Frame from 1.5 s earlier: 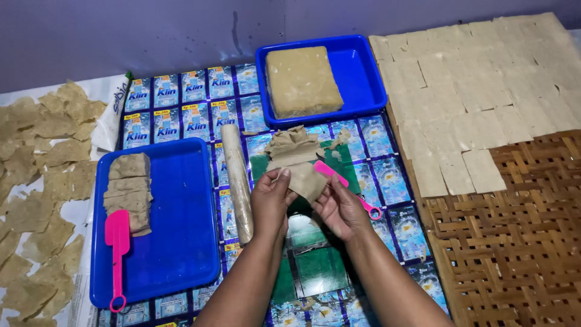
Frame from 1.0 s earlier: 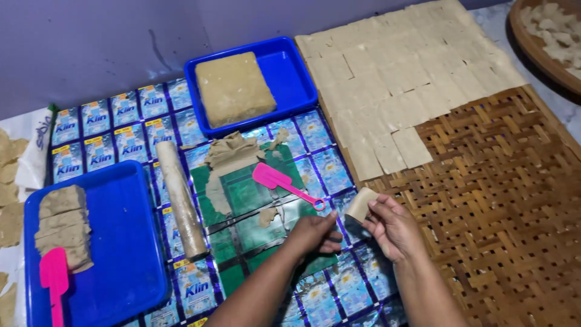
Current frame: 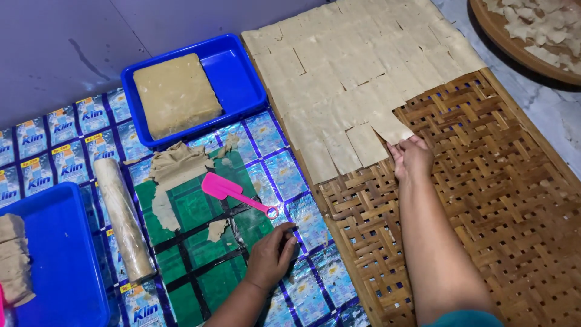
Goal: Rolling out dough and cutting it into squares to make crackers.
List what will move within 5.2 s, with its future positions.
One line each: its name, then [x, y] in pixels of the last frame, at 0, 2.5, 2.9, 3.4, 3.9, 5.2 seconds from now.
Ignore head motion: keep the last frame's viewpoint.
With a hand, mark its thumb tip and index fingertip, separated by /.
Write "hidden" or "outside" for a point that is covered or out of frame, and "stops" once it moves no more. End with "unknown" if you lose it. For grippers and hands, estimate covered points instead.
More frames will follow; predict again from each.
pink plastic spatula: [236, 194] [303, 160] stops
plastic-wrapped rolling pin: [123, 219] [123, 219] [123, 219] [123, 219] [123, 219] [177, 170]
thin dough square: [390, 127] [379, 137] stops
crumpled lump of dough: [180, 163] [180, 163] [166, 162] [171, 167] [172, 169] [168, 165]
right hand: [404, 141]/[407, 137] [289, 188]/[295, 175] [189, 168]/[194, 149] [176, 173]/[178, 157] [176, 174]/[184, 158] [183, 142]/[200, 145]

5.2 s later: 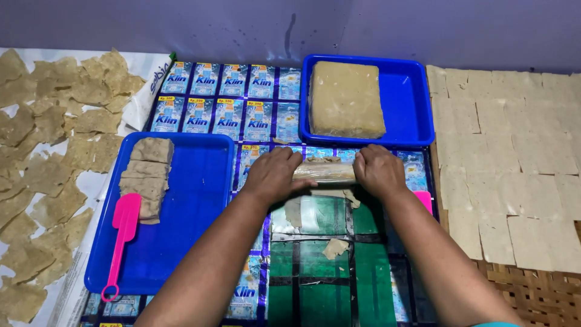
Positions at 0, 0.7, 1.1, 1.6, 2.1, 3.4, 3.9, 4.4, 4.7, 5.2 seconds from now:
plastic-wrapped rolling pin: [325, 173] [322, 180] [323, 185] [324, 192] [322, 206] [320, 189] [318, 206] [317, 183] [316, 178] [315, 189]
left hand: [312, 176]/[293, 165] [296, 158]/[289, 167] [294, 162]/[288, 172] [289, 177]/[285, 176] [286, 199]/[280, 186] [282, 171]/[278, 148] [285, 201]/[278, 180] [285, 150]/[276, 134] [285, 135]/[274, 121] [283, 173]/[276, 153]
right hand: [356, 155]/[365, 162] [355, 164]/[359, 171] [357, 169]/[358, 171] [361, 180]/[359, 172] [355, 195]/[356, 170] [348, 170]/[356, 144] [348, 199]/[361, 173] [344, 155]/[354, 130] [344, 139]/[357, 113] [343, 172]/[354, 147]

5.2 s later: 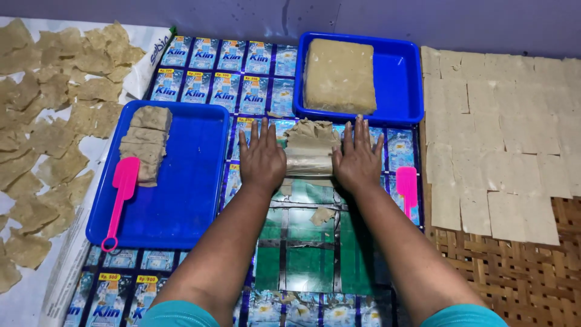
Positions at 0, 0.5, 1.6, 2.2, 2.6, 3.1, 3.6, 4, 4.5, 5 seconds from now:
pink plastic spatula: [408, 198] [408, 198] [389, 197] [340, 203] [340, 191] [343, 175] [322, 174] [298, 192] [297, 168] [362, 151]
plastic-wrapped rolling pin: [310, 165] [318, 191] [262, 165] [259, 163] stops
left hand: [278, 146]/[273, 127] [286, 205]/[275, 183] [266, 207]/[269, 185] stops
right hand: [336, 148]/[348, 126] [366, 194]/[379, 173] [389, 212]/[396, 209] [336, 216]/[343, 217] [337, 203]/[343, 205] [340, 184]/[347, 184] [318, 185]/[326, 186] [295, 203]/[303, 204] [291, 178]/[299, 179] [362, 155]/[360, 152]

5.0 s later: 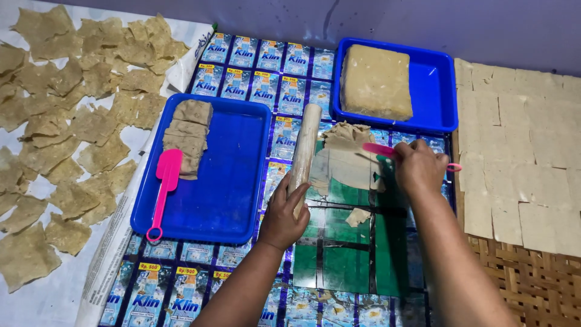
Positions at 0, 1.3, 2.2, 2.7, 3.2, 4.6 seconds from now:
pink plastic spatula: [396, 154] [373, 151] [388, 172] [393, 178] [372, 175] [389, 180]
right hand: [399, 158]/[396, 156] [381, 155]/[381, 154] [396, 178]/[395, 176] [402, 182]/[402, 183] [381, 184]/[380, 179] [388, 187]/[383, 179]

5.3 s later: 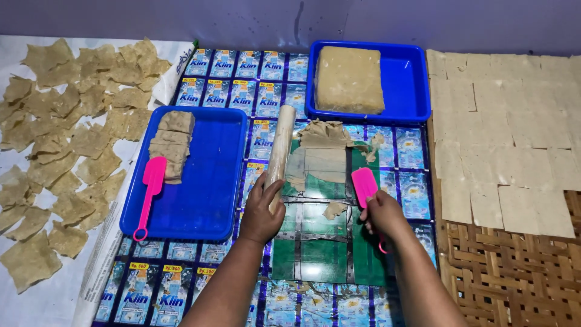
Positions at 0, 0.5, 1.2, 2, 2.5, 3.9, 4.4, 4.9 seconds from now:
pink plastic spatula: [369, 197] [345, 204] [342, 221] [362, 182] [368, 167] [377, 182] stops
thin dough square: [326, 161] [326, 161] [326, 161] [326, 161] [333, 154] [336, 170] [408, 211] [570, 191]
small dough scrap: [328, 177] [325, 178] [311, 208] hidden hidden [318, 206] stops
left hand: [280, 202]/[285, 181] [279, 203]/[284, 182] [276, 203]/[280, 182] [338, 188]/[333, 164] [340, 166]/[335, 163] [317, 159]/[316, 161] [380, 203]/[380, 217] [411, 254]/[411, 250]
right hand: [369, 198]/[367, 208] [347, 205]/[346, 211] [354, 228]/[344, 216] [369, 188]/[367, 192] [377, 177]/[367, 177] [364, 171]/[347, 170] [425, 209]/[423, 201] outside

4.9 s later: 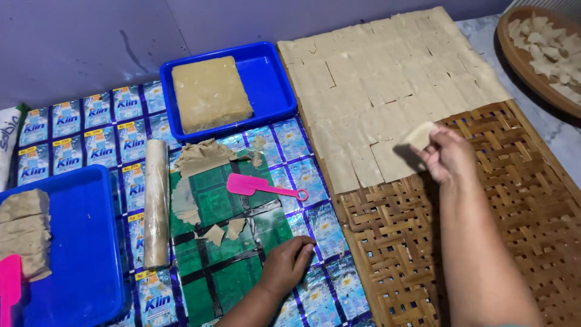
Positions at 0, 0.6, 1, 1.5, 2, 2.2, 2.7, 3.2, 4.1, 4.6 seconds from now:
pink plastic spatula: [264, 188] [264, 188] [264, 188] [264, 188] [265, 187] [262, 188] [289, 179] [285, 181] [282, 187] [279, 179]
thin dough square: [419, 136] [440, 137] [441, 140] [437, 141] [437, 141] [437, 141] [437, 141] [437, 141] hidden hidden
left hand: [310, 249]/[312, 244] [312, 246]/[314, 240] [313, 246]/[315, 241] [312, 247]/[314, 243] [253, 255]/[252, 248] [224, 261]/[210, 243] [216, 261]/[203, 242] [212, 263]/[198, 244] [188, 160]/[189, 149] [174, 168]/[174, 163]
right hand: [437, 135]/[432, 129] [454, 149]/[458, 144] [455, 147]/[457, 143] [457, 159]/[462, 153] [300, 200]/[296, 190] [273, 202]/[275, 189] [298, 196]/[300, 189] [295, 195]/[298, 192] [217, 153]/[213, 143] [288, 199]/[288, 184]

